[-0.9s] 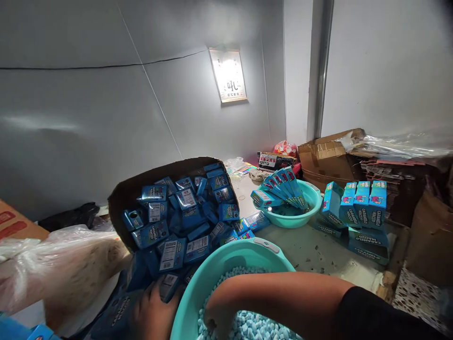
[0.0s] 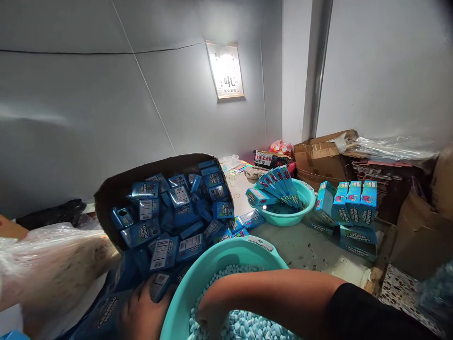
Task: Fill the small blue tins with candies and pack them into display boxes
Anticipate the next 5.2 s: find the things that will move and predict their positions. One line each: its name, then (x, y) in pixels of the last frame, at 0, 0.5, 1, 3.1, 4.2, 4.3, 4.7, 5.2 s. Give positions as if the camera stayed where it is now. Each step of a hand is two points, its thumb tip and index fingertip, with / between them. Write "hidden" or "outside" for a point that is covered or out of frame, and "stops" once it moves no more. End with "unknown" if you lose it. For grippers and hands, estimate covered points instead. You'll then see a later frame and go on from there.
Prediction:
small blue candy tin: (159, 285) (159, 285) (159, 285) (198, 307) (170, 323) (168, 324) (189, 282) (210, 316)
large handful of pale blue candies: hidden hidden hidden hidden (219, 315) (217, 305) (219, 255) (219, 247)
left hand: (169, 284)/(151, 280) (169, 283)/(149, 281) (167, 284)/(150, 280) (212, 309)/(182, 274) unknown
right hand: outside/(211, 327) (208, 335)/(207, 322) (197, 334)/(199, 322) (214, 327)/(219, 337) (207, 291)/(198, 307) (211, 282)/(205, 293) (216, 243)/(212, 245) (218, 232)/(211, 235)

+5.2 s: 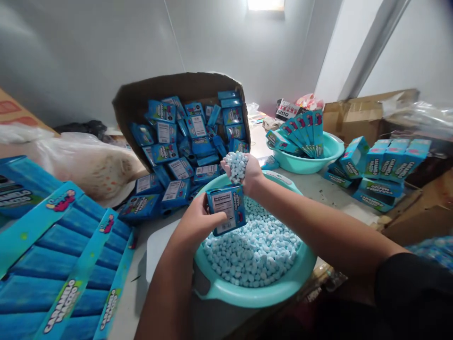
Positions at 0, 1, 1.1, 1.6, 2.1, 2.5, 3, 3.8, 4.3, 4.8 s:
large handful of pale blue candies: (236, 166) (229, 156) (229, 158) (227, 170) (231, 168) (228, 170) (226, 177) stops
left hand: (229, 213)/(226, 195) (224, 216)/(231, 205) stops
right hand: (238, 154)/(231, 153) (232, 146)/(223, 148) (231, 145)/(222, 146) (227, 159)/(219, 160) (230, 155)/(223, 157) (223, 151)/(217, 160) (221, 152)/(219, 162) (221, 149)/(219, 164) (221, 146)/(220, 163) (222, 146)/(212, 157)

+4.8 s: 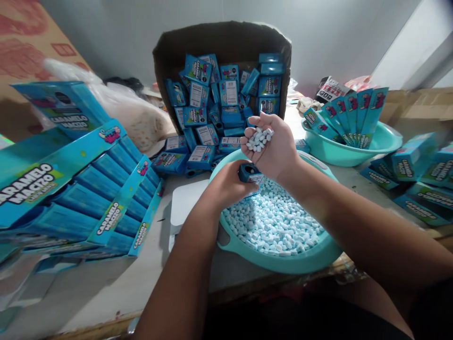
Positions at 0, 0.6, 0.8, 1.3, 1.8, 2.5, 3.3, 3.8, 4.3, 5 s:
small blue candy tin: (249, 176) (249, 174) (249, 174) (250, 173) (248, 172) (239, 162) (235, 166) (237, 165) (228, 156) (231, 157)
large handful of pale blue candies: (259, 140) (254, 147) (257, 136) (259, 130) (248, 131) hidden hidden hidden hidden hidden
left hand: (257, 188)/(257, 173) (255, 185)/(255, 174) (254, 185)/(255, 174) (254, 183)/(259, 171) (254, 182)/(254, 171) (250, 171)/(247, 155) (247, 170)/(246, 164) (247, 170)/(245, 162) (240, 158)/(226, 140) (242, 160)/(229, 142)
right hand: (265, 103)/(250, 115) (265, 94)/(248, 119) (256, 96)/(240, 120) (272, 89)/(254, 118) (261, 87)/(245, 131) (242, 140)/(252, 150) (234, 150)/(240, 163) (235, 138)/(235, 147) unknown

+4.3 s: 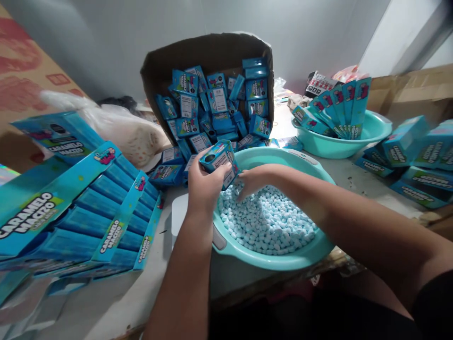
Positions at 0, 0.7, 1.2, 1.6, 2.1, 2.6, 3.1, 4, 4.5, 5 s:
small blue candy tin: (219, 163) (223, 164) (224, 164) (231, 168) (244, 182) (240, 179) stops
small handful of pale blue candies: hidden hidden (249, 169) (247, 150) (235, 141) (230, 144) (229, 152) (234, 161) (230, 162) (236, 162)
left hand: (230, 163)/(216, 148) (233, 166)/(219, 149) (235, 167)/(221, 149) (239, 172)/(231, 154) (250, 190)/(248, 171) (247, 182)/(243, 168) (246, 183)/(242, 171) stops

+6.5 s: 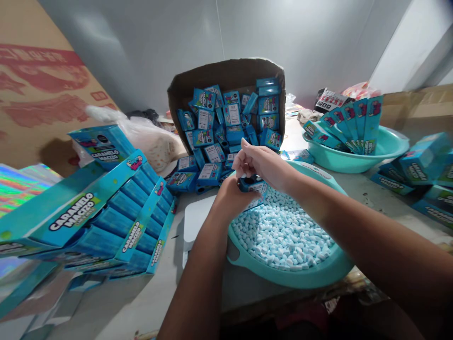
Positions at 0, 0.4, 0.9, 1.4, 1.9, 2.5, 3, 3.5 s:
small blue candy tin: (252, 190) (252, 189) (254, 185) (196, 165) (196, 201) stops
small handful of pale blue candies: hidden hidden hidden hidden hidden hidden (256, 192) (241, 175)
left hand: (261, 194)/(253, 189) (260, 194)/(257, 183) (262, 189)/(256, 175) (203, 161)/(186, 157) (191, 199)/(188, 184) (166, 182)/(175, 181) (165, 183)/(175, 183) (173, 181)/(193, 186)
right hand: (237, 135)/(237, 170) (240, 130)/(236, 166) (251, 123)/(245, 151) (242, 219)/(241, 197) (244, 228)/(243, 201) (255, 213)/(251, 206) (256, 201)/(253, 199) (235, 188)/(234, 181)

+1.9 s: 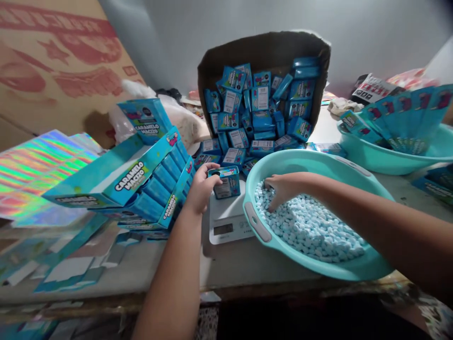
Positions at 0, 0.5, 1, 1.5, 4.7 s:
small handful of pale blue candies: hidden hidden (281, 182) (271, 162) hidden
left hand: (220, 180)/(217, 165) (203, 160)/(208, 160) (201, 161)/(208, 163) (206, 160)/(221, 167) (211, 160)/(227, 170)
right hand: (268, 214)/(265, 189) (279, 201)/(274, 195) (280, 190)/(277, 188) (264, 174)/(262, 168) (276, 212)/(262, 189)

